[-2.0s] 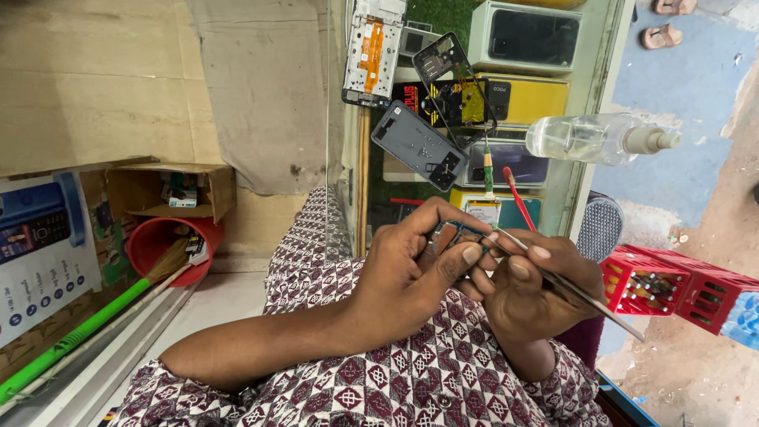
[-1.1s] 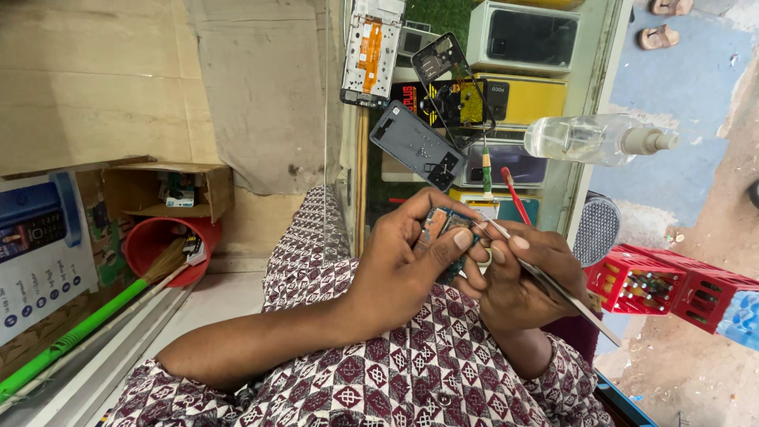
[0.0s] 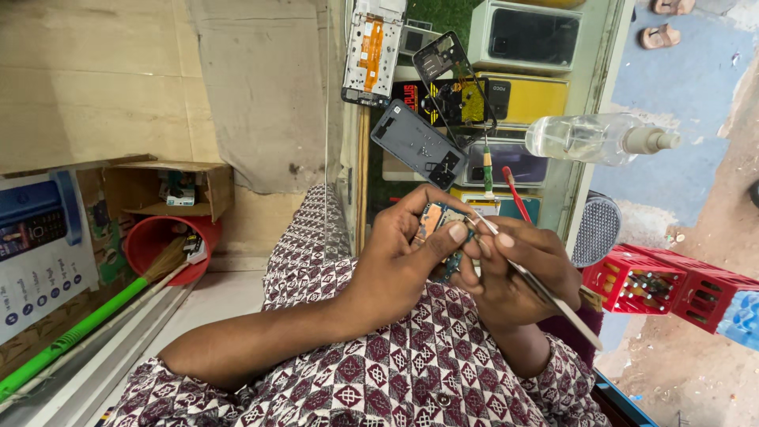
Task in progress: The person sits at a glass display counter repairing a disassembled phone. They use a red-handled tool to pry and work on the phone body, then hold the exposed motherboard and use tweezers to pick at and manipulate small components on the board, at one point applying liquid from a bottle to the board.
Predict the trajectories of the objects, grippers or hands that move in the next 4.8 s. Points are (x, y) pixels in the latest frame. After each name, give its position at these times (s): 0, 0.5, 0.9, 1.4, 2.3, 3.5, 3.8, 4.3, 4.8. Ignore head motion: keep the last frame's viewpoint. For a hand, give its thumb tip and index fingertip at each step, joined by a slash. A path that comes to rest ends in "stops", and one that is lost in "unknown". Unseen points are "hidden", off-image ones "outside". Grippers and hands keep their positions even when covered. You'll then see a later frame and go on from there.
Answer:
right hand: (492, 241)/(509, 234) (486, 243)/(501, 233) (496, 245)/(509, 238) (495, 246)/(508, 237) (497, 244)/(510, 239) (501, 248)/(516, 244) stops

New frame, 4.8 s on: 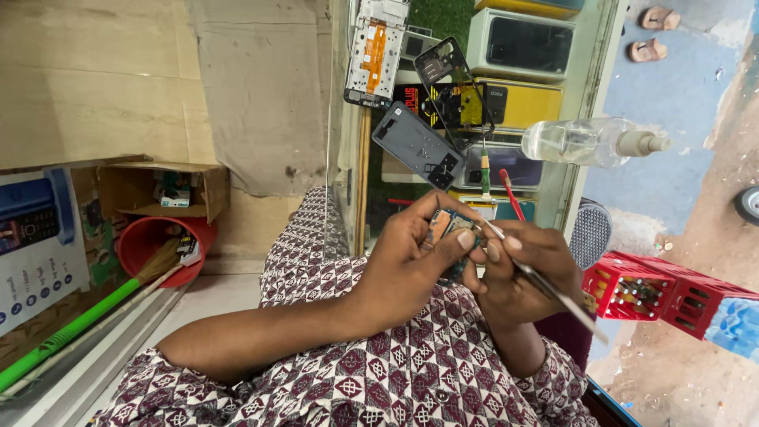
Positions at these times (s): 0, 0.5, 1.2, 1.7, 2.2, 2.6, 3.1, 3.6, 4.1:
phone motherboard: (451, 238) (447, 238) (465, 292) (515, 320) (584, 321) (565, 330) (540, 341) (543, 335) (497, 342)
metal tweezers: (546, 281) (548, 278) (576, 289) (655, 283) (724, 316) (662, 341) (630, 359) (622, 343) (588, 355)
left hand: (471, 233)/(477, 223) (467, 233)/(480, 217) (479, 288)/(493, 261) (533, 294)/(529, 272) (600, 300)/(590, 300) (579, 310)/(580, 305) (536, 312)/(539, 303) (540, 312)/(545, 296) (508, 328)/(515, 315)
right hand: (497, 250)/(514, 241) (505, 238)/(523, 233) (538, 263)/(550, 258) (600, 317)/(612, 286) (691, 328)/(692, 312) (627, 331)/(642, 323) (584, 343)/(602, 331) (583, 328)/(587, 316) (540, 333)/(548, 324)

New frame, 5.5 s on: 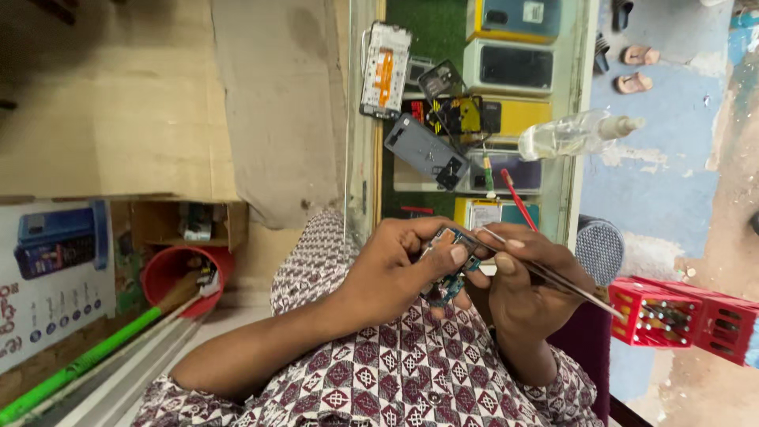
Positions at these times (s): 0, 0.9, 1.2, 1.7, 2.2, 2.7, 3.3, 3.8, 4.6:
phone motherboard: (451, 263) (463, 249) (458, 245) (466, 252) (459, 249) (459, 250) (458, 243) (440, 242) (424, 245)
metal tweezers: (555, 276) (567, 263) (547, 263) (563, 264) (548, 267) (542, 266) (619, 250) (490, 243) (456, 241)
left hand: (460, 250)/(482, 250) (478, 232)/(494, 239) (470, 229)/(484, 238) (483, 237)/(501, 237) (476, 230)/(488, 239) (473, 230)/(488, 239) (473, 251)/(463, 260) (451, 252)/(437, 259) (435, 254)/(422, 263)
right hand: (503, 256)/(518, 242) (502, 229)/(515, 225) (497, 228)/(506, 222) (509, 236)/(522, 229) (499, 231)/(512, 227) (495, 230)/(504, 227) (576, 229)/(550, 215) (458, 240)/(463, 238) (440, 244)/(445, 247)

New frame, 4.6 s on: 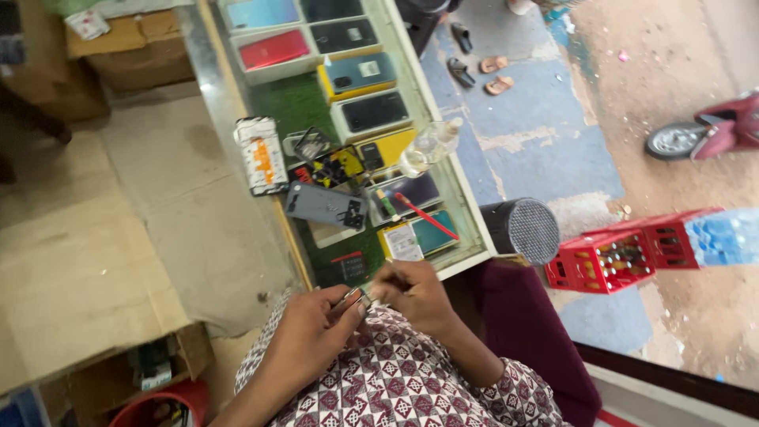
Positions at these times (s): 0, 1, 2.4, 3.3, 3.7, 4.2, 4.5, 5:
phone motherboard: (350, 301) (316, 303) (317, 294) (330, 312) (321, 315) (348, 294) (370, 283) (381, 279)
metal tweezers: (385, 282) (339, 284) (558, 270) (538, 284) (476, 249) (421, 224) (417, 223) (428, 232)
left hand: (363, 306)/(356, 320) (317, 310)/(319, 309) (325, 290)/(333, 297) (338, 311)/(346, 315) (328, 311)/(337, 315) (347, 288)/(356, 297) (366, 280)/(369, 291) (376, 278)/(363, 256)
right hand: (371, 291)/(379, 292) (343, 286)/(349, 285) (612, 241)/(607, 194) (591, 253)/(570, 202) (460, 235)/(440, 219) (423, 233)/(424, 221) (425, 227)/(430, 203) (602, 211)/(688, 178)

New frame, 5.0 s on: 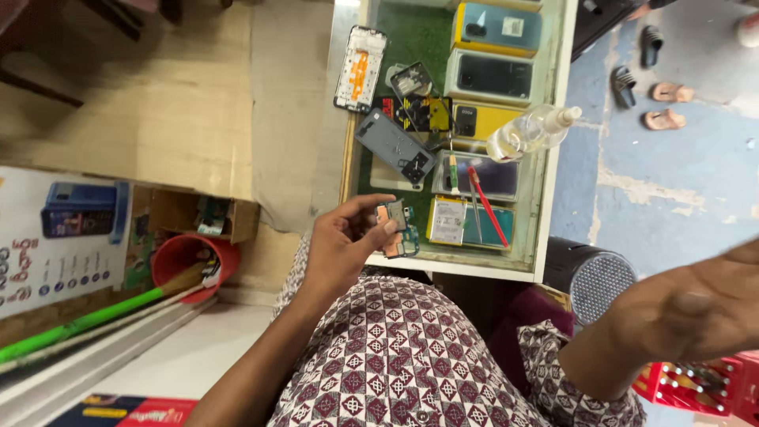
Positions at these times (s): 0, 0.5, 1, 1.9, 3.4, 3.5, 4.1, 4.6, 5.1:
phone motherboard: (396, 230) (340, 200) (504, 137) (376, 211) (367, 193) (369, 185) (366, 189) (366, 189) hidden
red-handled brush: (489, 206) (489, 206) (489, 206) (489, 206) (489, 206) (489, 206) (489, 206) (478, 184) (616, 113)
tiny phone component: hidden hidden hidden hidden (416, 188) (415, 204) (389, 213) (381, 207) (374, 191)
left hand: (391, 226)/(391, 202) (337, 191)/(351, 174) (308, 162)/(329, 152) (320, 193)/(333, 180) (372, 195)/(366, 177) (373, 193)/(369, 176) (384, 207)/(387, 214) (371, 203)/(378, 209) (364, 186)/(373, 196)
right hand: (675, 282)/outside (360, 228)/(344, 193) (525, 148)/(572, 111) (362, 220)/(381, 197) (410, 184)/(418, 182) (411, 202)/(417, 201) (411, 213)/(413, 206) (469, 172)/(480, 169) (619, 115)/(608, 103)

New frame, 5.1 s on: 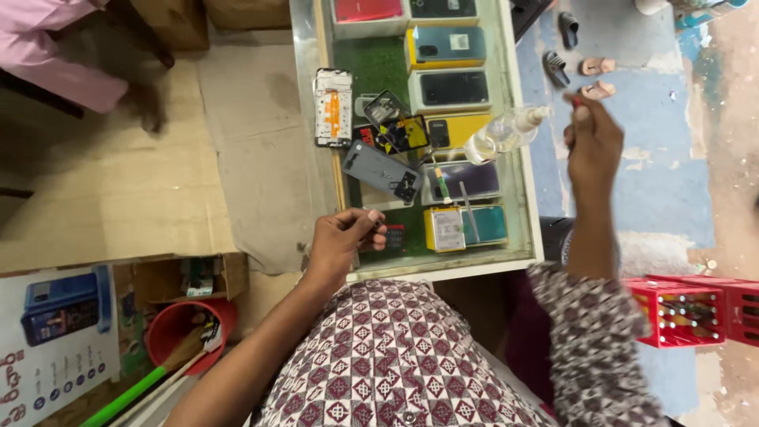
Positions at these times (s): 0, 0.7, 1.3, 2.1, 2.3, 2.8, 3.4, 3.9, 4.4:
red-handled brush: (576, 103) (551, 90) (423, 210) (414, 213) (390, 202) (388, 202) (387, 204) (432, 195) (399, 234)
left hand: (372, 214)/(380, 221) (362, 208)/(374, 215) (378, 211)/(385, 216) (372, 212)/(383, 211) (374, 212)/(383, 210) (376, 210)/(386, 208) (367, 214)/(379, 216) (374, 229)/(379, 215) (392, 246)/(395, 232)
right hand: (578, 104)/(566, 95) (544, 96)/(538, 93) (402, 220)/(405, 212) (418, 201)/(414, 197) (396, 198)/(402, 198) (395, 198)/(402, 200) (397, 201)/(404, 202) (437, 194)/(437, 195) (410, 233)/(415, 231)

